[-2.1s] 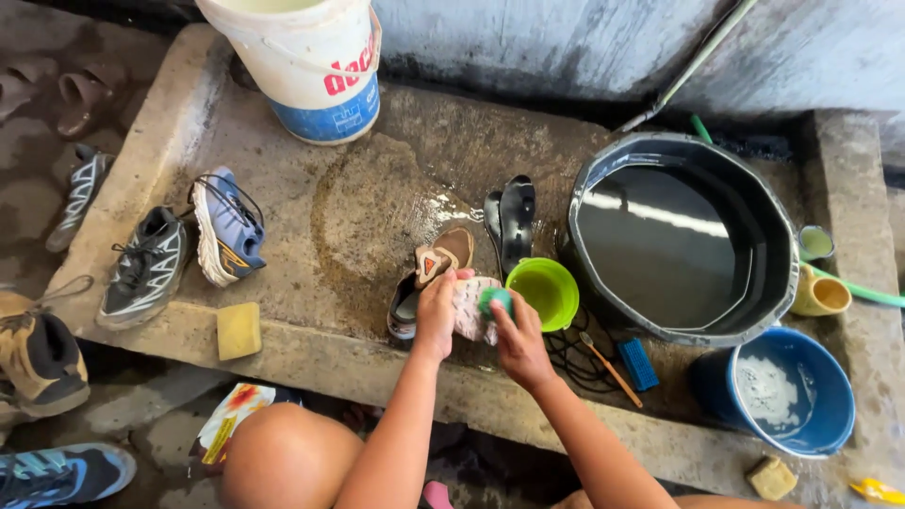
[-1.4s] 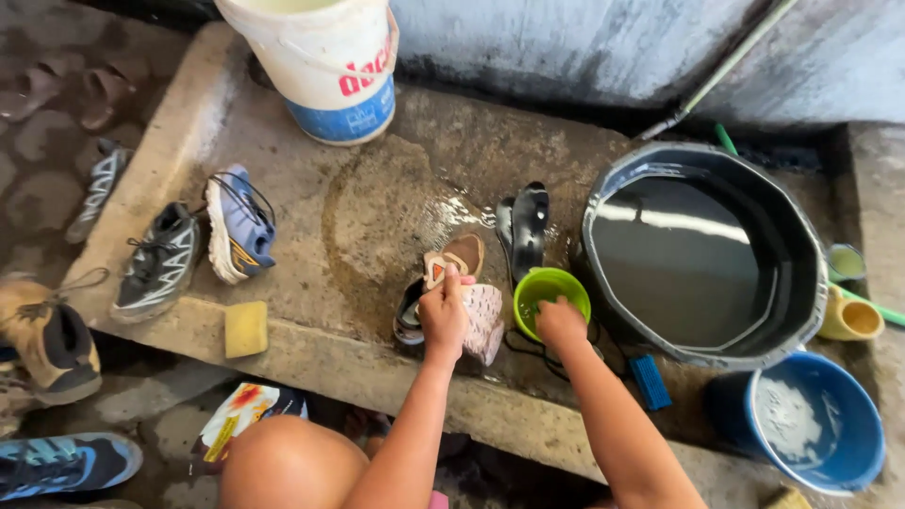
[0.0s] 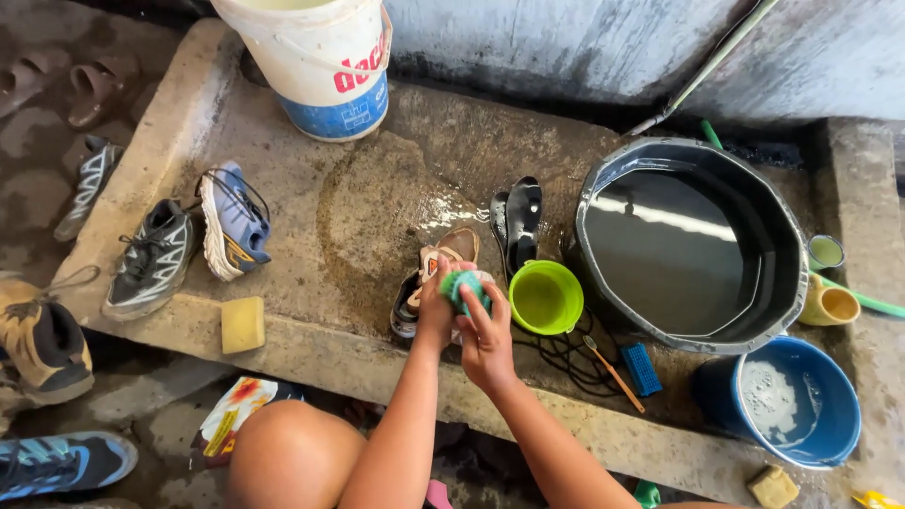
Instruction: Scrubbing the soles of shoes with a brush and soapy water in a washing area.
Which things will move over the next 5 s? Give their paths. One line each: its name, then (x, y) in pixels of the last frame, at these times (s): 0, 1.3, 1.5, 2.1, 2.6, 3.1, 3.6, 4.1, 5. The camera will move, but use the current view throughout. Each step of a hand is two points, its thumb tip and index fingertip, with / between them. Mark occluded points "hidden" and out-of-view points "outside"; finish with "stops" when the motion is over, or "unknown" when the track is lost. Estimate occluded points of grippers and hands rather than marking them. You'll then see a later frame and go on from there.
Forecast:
brown sneaker with pale pink treaded sole: (455, 290) (466, 307) (471, 297) (460, 305) (461, 312) (458, 313) (464, 302) (453, 299) (448, 303)
green scrub brush: (467, 290) (492, 313) (482, 290) (478, 290) (482, 274) (475, 271) (531, 314) (480, 316) (472, 308)
left hand: (443, 255)/(475, 268) (484, 268)/(479, 268) (470, 263)/(474, 270) (457, 268)/(461, 266) (460, 275)/(462, 270) (453, 271)/(457, 269) (450, 264)/(453, 261) (440, 264)/(444, 262) (435, 268)/(438, 266)
right hand: (463, 319)/(464, 292) (521, 291)/(529, 267) (482, 308)/(494, 279) (478, 303)/(486, 277) (479, 287)/(494, 259) (468, 276)/(476, 256) (520, 298)/(521, 297) (482, 331)/(490, 307) (470, 325)/(470, 303)

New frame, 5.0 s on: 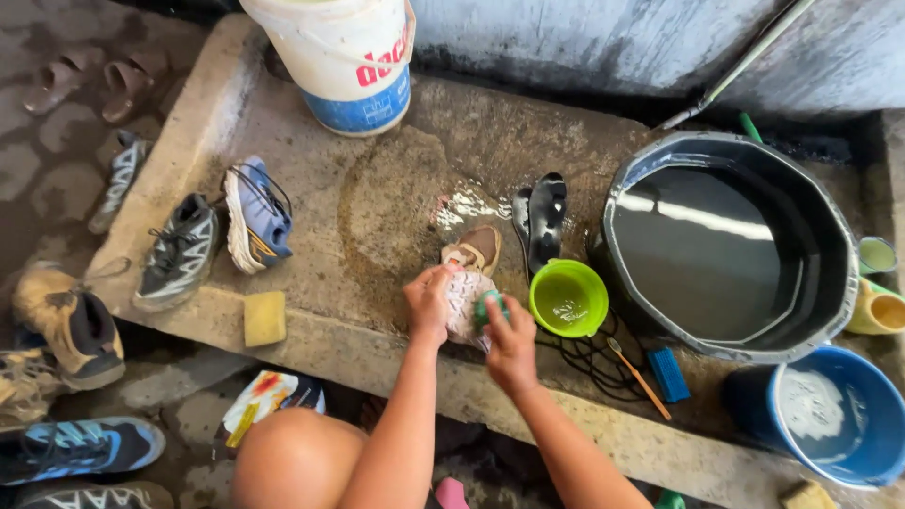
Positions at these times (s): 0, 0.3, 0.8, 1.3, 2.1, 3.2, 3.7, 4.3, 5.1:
brown sneaker with pale pink treaded sole: (465, 303) (467, 296) (475, 308) (476, 302) (476, 297) (473, 297) (472, 299) (476, 294) (494, 299)
green scrub brush: (489, 308) (482, 315) (533, 276) (562, 308) (500, 317) (496, 292) (497, 314) (482, 314) (542, 295)
left hand: (452, 266)/(456, 264) (455, 263)/(458, 262) (463, 265)/(464, 263) (462, 259)/(465, 257) (462, 260)/(465, 260) (463, 260)/(468, 260) (437, 259)/(465, 266) (442, 258)/(472, 265) (496, 270)/(479, 254)
right hand: (487, 325)/(488, 303) (475, 330)/(477, 309) (521, 286)/(518, 270) (551, 299)/(555, 295) (498, 331)/(511, 307) (497, 301)/(510, 276) (489, 328)/(501, 304) (478, 336)/(488, 311) (536, 300)/(545, 294)

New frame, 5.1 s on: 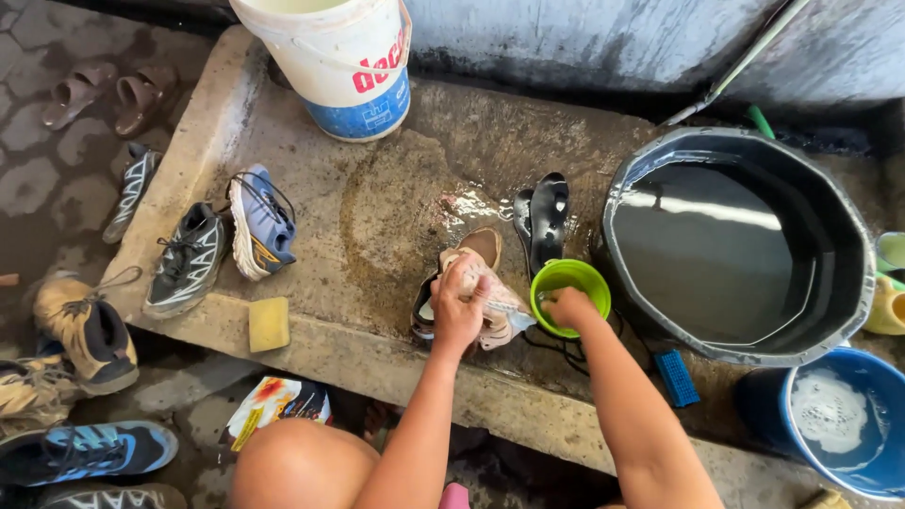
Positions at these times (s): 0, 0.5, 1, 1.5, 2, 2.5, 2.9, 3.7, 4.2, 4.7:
brown sneaker with pale pink treaded sole: (491, 305) (476, 328) (484, 321) (495, 316) (493, 331) (483, 359) (483, 364) (493, 330) (487, 311) (495, 333)
green scrub brush: (547, 298) (500, 301) (519, 311) (527, 304) (512, 296) (477, 301) (476, 308) (557, 295) (541, 273) (506, 298)
left hand: (492, 277)/(476, 261) (457, 270)/(478, 273) (462, 272)/(476, 289) (478, 264)/(492, 279) (479, 271)/(494, 286) (506, 295)/(499, 278) (489, 284)/(506, 288) (487, 278)/(493, 284) (510, 338)/(496, 275) (520, 332)/(512, 268)
right hand: (541, 304)/(551, 297) (495, 323)/(498, 299) (515, 332)/(518, 311) (523, 326)/(526, 302) (513, 316)/(511, 292) (479, 324)/(469, 305) (478, 329)/(467, 312) (558, 304)/(561, 291) (546, 268)/(539, 247) (511, 322)/(513, 293)

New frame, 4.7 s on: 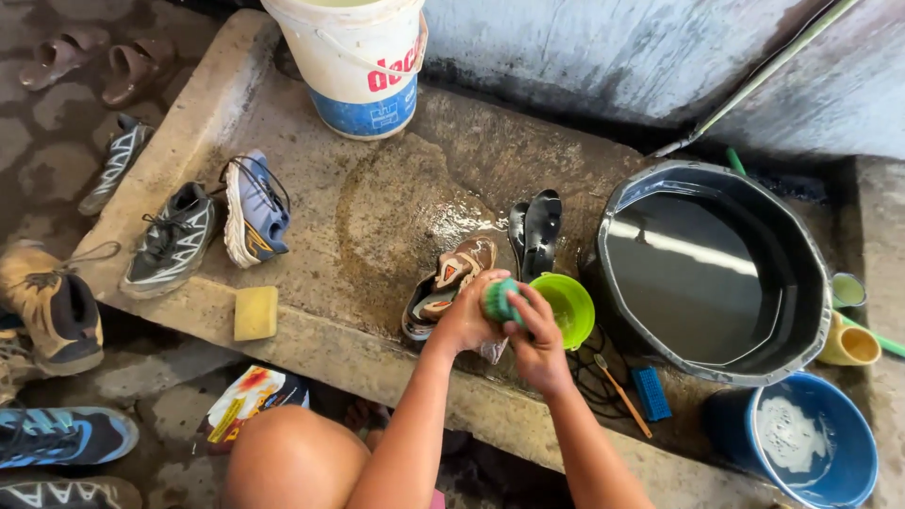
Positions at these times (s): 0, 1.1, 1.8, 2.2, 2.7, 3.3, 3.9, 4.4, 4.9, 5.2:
brown sneaker with pale pink treaded sole: (488, 334) (494, 323) (483, 319) (481, 305) (474, 299) (473, 307) (449, 302) (468, 281) (489, 310) (497, 317)
green scrub brush: (502, 300) (549, 299) (543, 310) (498, 282) (450, 296) (498, 329) (526, 311) (560, 325) (514, 303) (519, 325)
left hand: (513, 334)/(509, 272) (484, 352)/(510, 296) (491, 291)/(488, 286) (465, 261)/(485, 270) (442, 267)/(458, 274) (463, 281)/(469, 260) (497, 310)/(483, 285) (453, 324)/(437, 256) (504, 346)/(469, 285) (503, 356)/(485, 292)
right hand: (505, 323)/(510, 295) (547, 320)/(548, 297) (536, 317)/(542, 303) (503, 292)/(514, 260) (448, 320)/(453, 293) (491, 346)/(502, 324) (528, 324)/(535, 301) (554, 317)/(561, 316) (514, 332)/(511, 298) (519, 354)/(513, 325)

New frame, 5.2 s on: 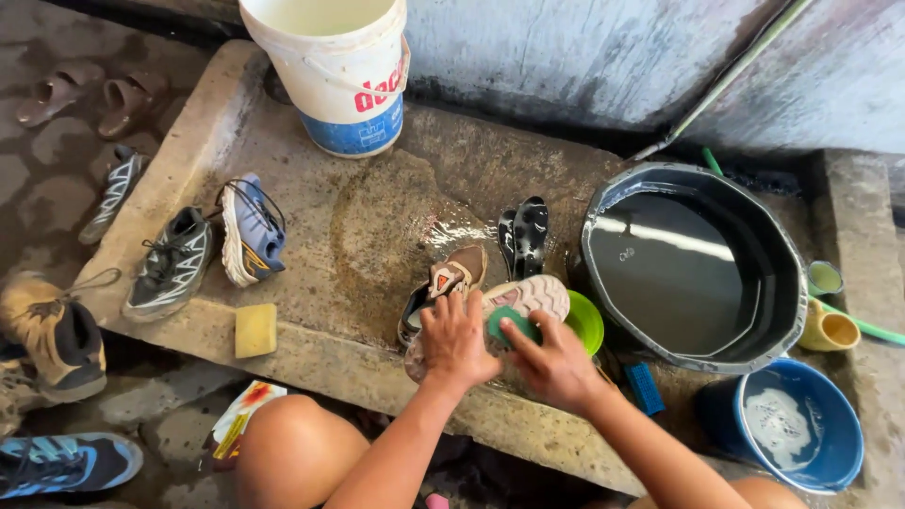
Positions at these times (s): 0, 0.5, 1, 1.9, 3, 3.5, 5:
green scrub brush: (511, 327) (553, 294) (511, 332) (561, 296) (565, 289) (516, 325) (526, 336)
left hand: (497, 357)/(476, 296) (482, 365)/(484, 309) (476, 348)/(486, 295) (491, 356)/(478, 296) (503, 357)/(485, 298) (502, 353)/(489, 303) (504, 370)/(489, 306)
right hand: (512, 355)/(505, 327) (552, 318)/(550, 288) (514, 362)/(508, 329) (560, 319)/(559, 292) (560, 311)/(566, 286) (508, 355)/(507, 326) (521, 359)/(523, 328)

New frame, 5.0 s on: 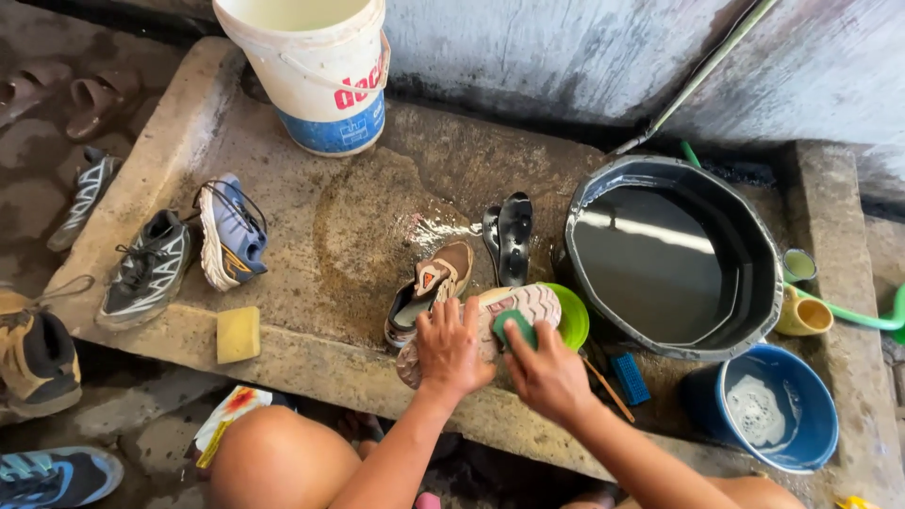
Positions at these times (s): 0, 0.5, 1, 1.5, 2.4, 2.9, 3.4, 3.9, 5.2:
brown sneaker with pale pink treaded sole: (484, 328) (486, 330) (490, 334) (482, 327) (473, 309) (472, 310) (467, 311) (465, 307) (481, 338)
green scrub brush: (512, 329) (538, 295) (569, 285) (552, 299) (551, 286) (520, 305) (492, 323) (523, 305) (493, 316)
left hand: (490, 365)/(474, 300) (485, 364)/(479, 303) (481, 369)/(478, 311) (474, 360)/(464, 304) (483, 350)/(453, 291) (483, 346)/(451, 290) (482, 345)/(449, 293) (485, 348)/(440, 293) (481, 372)/(459, 312)
right hand: (507, 353)/(508, 322) (533, 319)/(536, 293) (561, 306)/(567, 280) (553, 325)/(550, 292) (548, 310)/(551, 283) (515, 333)/(514, 303) (502, 343)/(487, 324) (538, 316)/(520, 307) (511, 324)/(490, 310)

